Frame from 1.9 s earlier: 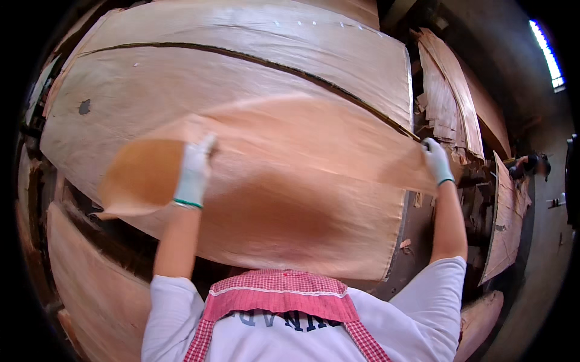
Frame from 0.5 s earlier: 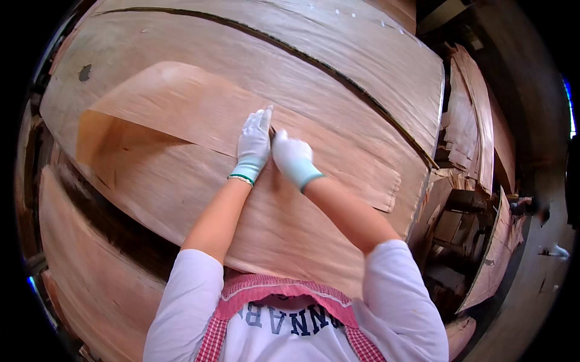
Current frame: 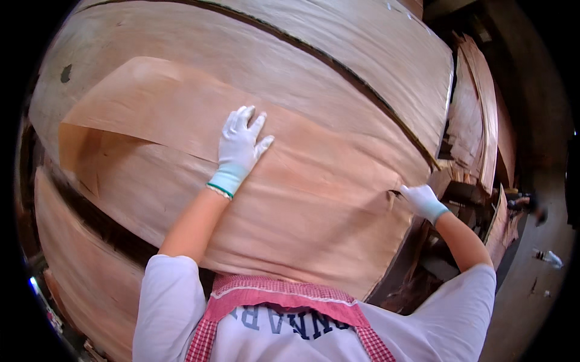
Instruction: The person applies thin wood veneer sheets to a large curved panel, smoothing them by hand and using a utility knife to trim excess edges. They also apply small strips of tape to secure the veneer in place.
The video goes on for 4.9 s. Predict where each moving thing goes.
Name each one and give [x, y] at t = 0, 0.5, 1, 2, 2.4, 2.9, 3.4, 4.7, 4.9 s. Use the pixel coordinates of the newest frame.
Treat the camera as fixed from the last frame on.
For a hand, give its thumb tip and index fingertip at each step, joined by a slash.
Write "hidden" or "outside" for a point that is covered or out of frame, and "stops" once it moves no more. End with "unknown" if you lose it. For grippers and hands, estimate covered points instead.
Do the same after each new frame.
long thin wood veneer sheet: [213, 122] [213, 122] [256, 141] [203, 178] [171, 122] hidden hidden [73, 74] [73, 74]
black utility knife: [398, 192] [289, 129] [403, 184] [411, 302] hidden hidden hidden [80, 78] [76, 72]
left hand: [270, 137]/[263, 113] [270, 135]/[261, 109] [272, 131]/[264, 112] [193, 184]/[174, 163] [83, 102]/[87, 101] unknown
right hand: [399, 197]/[401, 192] [303, 135]/[304, 130] [390, 181]/[403, 181] [390, 296]/[397, 292] [407, 322]/[417, 310] [52, 183]/[58, 162] [67, 74]/[81, 58] [78, 77]/[83, 78] [75, 74]/[77, 74]

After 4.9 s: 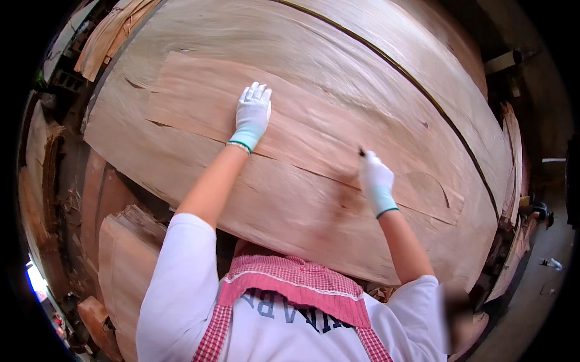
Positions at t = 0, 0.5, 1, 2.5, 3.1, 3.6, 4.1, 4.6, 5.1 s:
long thin wood veneer sheet: [299, 129] [299, 129] [299, 129] [286, 151] [307, 176] [287, 156] [235, 164] [169, 114] [200, 62]
black utility knife: [363, 156] [305, 153] [274, 101] [360, 241] [361, 251] [321, 226] [274, 195] [219, 92] [216, 47]
left hand: [269, 104]/[271, 91] [277, 105]/[274, 88] [280, 108]/[269, 80] [251, 166]/[263, 157] [207, 146]/[215, 140] [211, 154]/[219, 143] [189, 150]/[195, 143] [164, 86]/[169, 83] [197, 38]/[201, 35]
right hand: [360, 156]/[364, 159] [312, 159]/[316, 158] [293, 102]/[295, 102] [364, 241]/[367, 233] [370, 241]/[357, 235] [331, 239]/[336, 242] [275, 194]/[279, 180] [212, 96]/[213, 82] [209, 40]/[216, 42]

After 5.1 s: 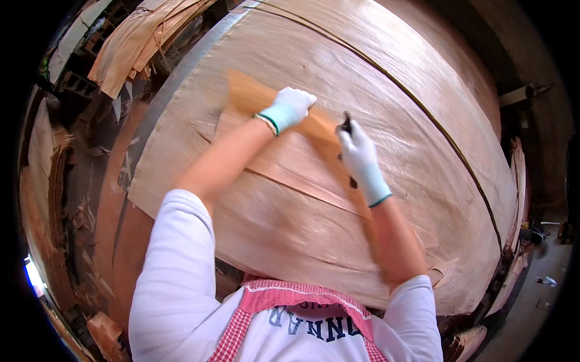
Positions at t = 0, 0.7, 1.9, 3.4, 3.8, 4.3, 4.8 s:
long thin wood veneer sheet: [317, 149] [299, 164] [324, 162] [453, 358] [483, 317] [534, 275] [482, 226]
black utility knife: [349, 145] [293, 130] [366, 155] [432, 322] [452, 339] [528, 293] [503, 229]
left hand: [304, 109]/[307, 104] [276, 110]/[274, 96] [275, 124]/[283, 114] [521, 331]/[531, 325] [529, 276]/[531, 273] [533, 254]/[539, 248] [455, 202]/[455, 193]
right hand: [342, 134]/[344, 134] [303, 134]/[307, 135] [373, 164]/[378, 165] [431, 330]/[429, 325] [449, 340]/[447, 339] [523, 297]/[527, 291] [499, 229]/[499, 227]

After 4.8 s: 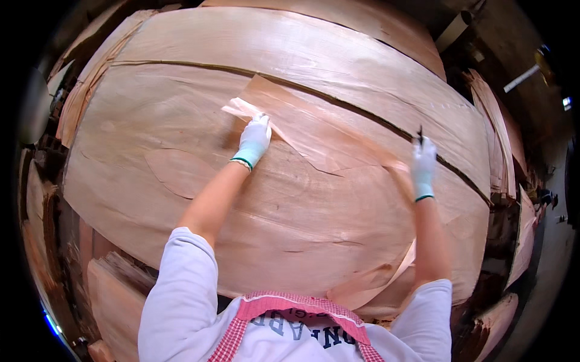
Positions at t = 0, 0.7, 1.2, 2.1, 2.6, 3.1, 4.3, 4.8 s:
long thin wood veneer sheet: [349, 145] [320, 127] [320, 127] [326, 143] [335, 152] [364, 214] [380, 294] [380, 294]
black utility knife: [420, 138] [283, 125] [358, 143] [340, 117] [321, 160] [388, 231] outside outside
left hand: [264, 129]/[263, 118] [268, 107]/[270, 99] [277, 118]/[271, 102] [279, 120]/[279, 117] [278, 133]/[280, 126] [311, 190]/[321, 181] [326, 341]/[337, 336] outside/[386, 359]
right hand: [410, 141]/[412, 138] [288, 127]/[294, 131] [355, 149]/[360, 142] [336, 124]/[341, 121] [327, 158]/[324, 144] [392, 240]/[396, 226] outside outside

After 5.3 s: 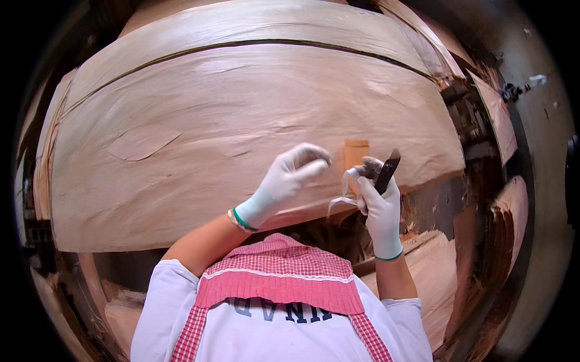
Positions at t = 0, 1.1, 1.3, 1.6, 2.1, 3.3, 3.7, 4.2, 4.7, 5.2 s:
black utility knife: [383, 178] [269, 135] [278, 138] [284, 138] [272, 159] [218, 205] [150, 205] [128, 184] [145, 183] [164, 137]
white tape strip: [347, 186] [243, 138] [253, 144] [262, 145] [257, 190] [182, 189] [132, 199] [117, 170] [135, 170] [157, 135]
left hand: [326, 168]/[331, 161] [230, 105]/[227, 100] [222, 110]/[221, 104] [254, 159]/[266, 152] [213, 136]/[230, 119] [157, 174]/[159, 172] [116, 184]/[114, 183] [111, 147]/[107, 141] [133, 143]/[127, 127] [150, 137]/[156, 124]
right hand: [362, 178]/[364, 163] [253, 126]/[260, 116] [262, 132]/[272, 121] [267, 130]/[277, 118] [258, 156]/[260, 159] [212, 209]/[218, 207] [147, 210]/[151, 212] [122, 183]/[124, 187] [140, 180]/[141, 185] [156, 131]/[160, 140]

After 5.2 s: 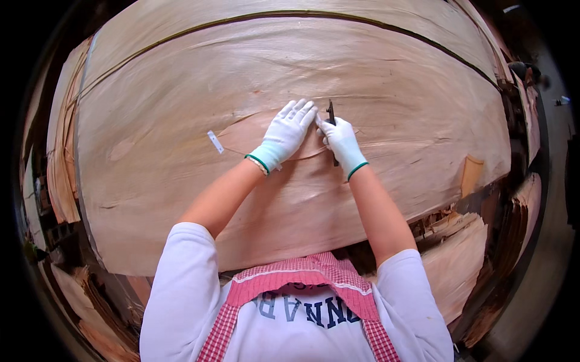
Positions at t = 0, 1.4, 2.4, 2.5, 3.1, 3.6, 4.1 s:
long thin wood veneer sheet: [470, 176] [470, 176] [470, 176] [470, 176] [474, 205] hidden hidden
black utility knife: [333, 129] [365, 81] [405, 56] [407, 62] [478, 214] [485, 168] [509, 44]
white tape strip: [318, 123] [353, 73] [397, 64] hidden hidden hidden hidden
left hand: [304, 123]/[314, 107] [344, 55]/[340, 51] [380, 67]/[382, 60] [405, 58]/[409, 51] [207, 144]/[201, 133] [307, 125]/[309, 106] [336, 129]/[336, 116]
right hand: [317, 118]/[321, 130] [357, 81]/[357, 86] [399, 60]/[400, 62] [399, 56]/[399, 60] [478, 209]/[472, 211] [493, 156]/[487, 154] [510, 29]/[508, 32]

